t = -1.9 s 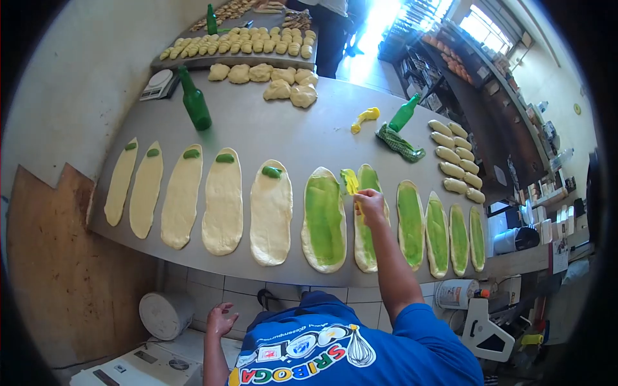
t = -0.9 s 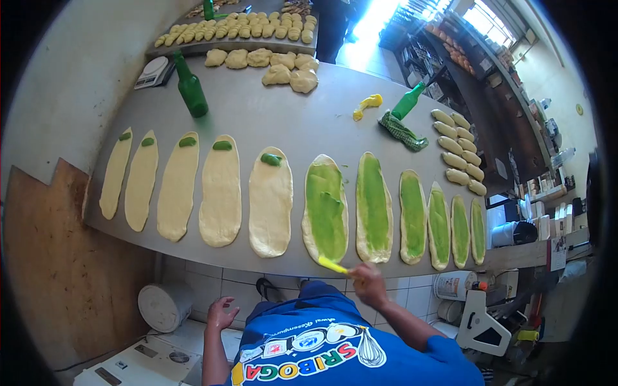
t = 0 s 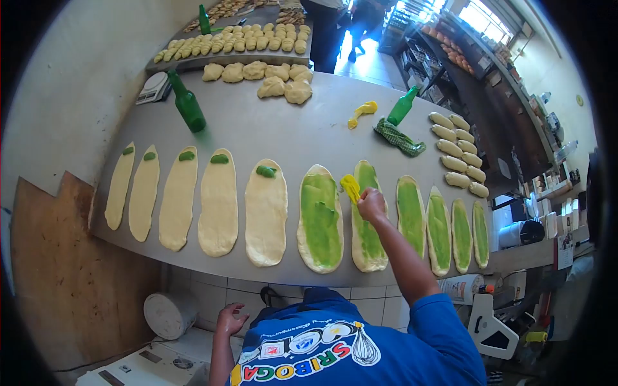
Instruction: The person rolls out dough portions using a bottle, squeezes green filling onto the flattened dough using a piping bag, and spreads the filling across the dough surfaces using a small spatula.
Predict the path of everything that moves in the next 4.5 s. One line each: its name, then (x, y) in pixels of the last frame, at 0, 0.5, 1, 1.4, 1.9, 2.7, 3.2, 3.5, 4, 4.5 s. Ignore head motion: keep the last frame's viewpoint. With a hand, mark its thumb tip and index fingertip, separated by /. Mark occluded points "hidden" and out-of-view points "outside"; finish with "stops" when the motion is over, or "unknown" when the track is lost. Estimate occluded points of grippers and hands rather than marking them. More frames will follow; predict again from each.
small yellow spatula: (352, 191) (349, 195) (329, 268) (281, 181) (274, 223) (263, 220) (248, 212) (223, 152) (227, 240) (213, 168)
left hand: (245, 317)/(242, 308) (231, 315)/(226, 306) (227, 327)/(222, 319) (219, 325)/(214, 316) (226, 348)/(222, 343) (216, 345)/(210, 339) (208, 324)/(204, 317) (193, 319)/(189, 313) (198, 330)/(195, 327) (156, 303)/(155, 298)
right hand: (362, 201)/(363, 202) (355, 209)/(356, 208) (346, 273)/(344, 272) (304, 191)/(298, 187) (296, 219)/(289, 220) (285, 219)/(277, 220) (270, 219)/(262, 217) (243, 155)/(237, 153) (243, 230)/(239, 233) (230, 173)/(224, 172)

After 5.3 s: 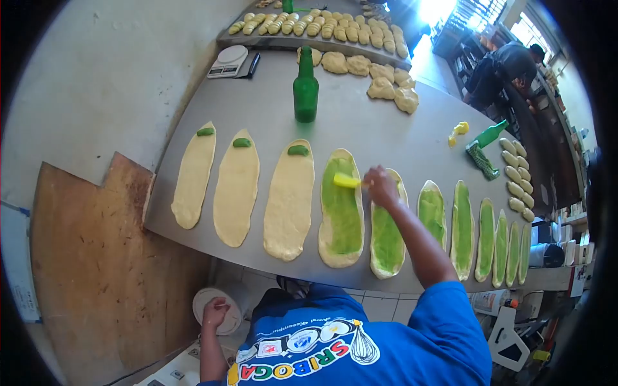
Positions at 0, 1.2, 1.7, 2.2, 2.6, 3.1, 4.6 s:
small yellow spatula: (351, 181) (297, 178) (296, 161) (285, 254) (309, 150) (282, 248) (231, 193)
left hand: (229, 308)/(226, 302) (231, 328)/(230, 325) (212, 296)/(211, 293) (205, 304)/(203, 301) (201, 286)/(200, 282) (206, 290)/(205, 286) (183, 282)/(183, 279)
right hand: (372, 186)/(367, 186) (314, 178)/(312, 180) (319, 174)/(312, 171) (308, 257)/(300, 257) (329, 163)/(322, 158) (308, 252)/(299, 249) (250, 194)/(245, 194)

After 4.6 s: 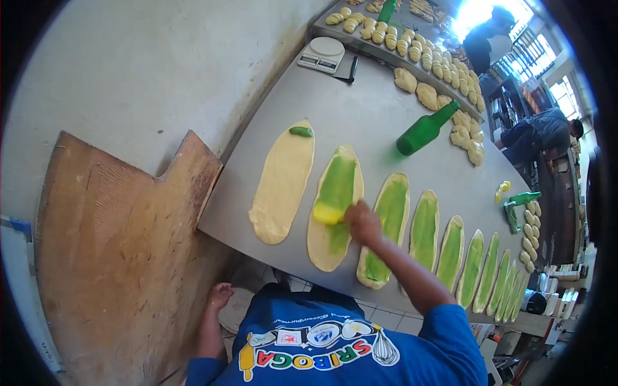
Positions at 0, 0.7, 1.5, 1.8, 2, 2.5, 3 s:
small yellow spatula: (332, 214) (344, 210) (322, 243) (342, 227) (326, 266) (321, 148) (290, 168)
left hand: (233, 292)/(230, 287) (229, 285)/(226, 279) (231, 290)/(229, 287) (244, 299)/(242, 296) (239, 294)/(237, 290) (236, 299)/(235, 296) (235, 314)/(234, 311)
right hand: (355, 221)/(349, 219) (364, 220)/(360, 218) (347, 252)/(339, 248) (359, 245)/(353, 241) (345, 276)/(339, 272) (340, 161)/(333, 155) (312, 175)/(306, 171)

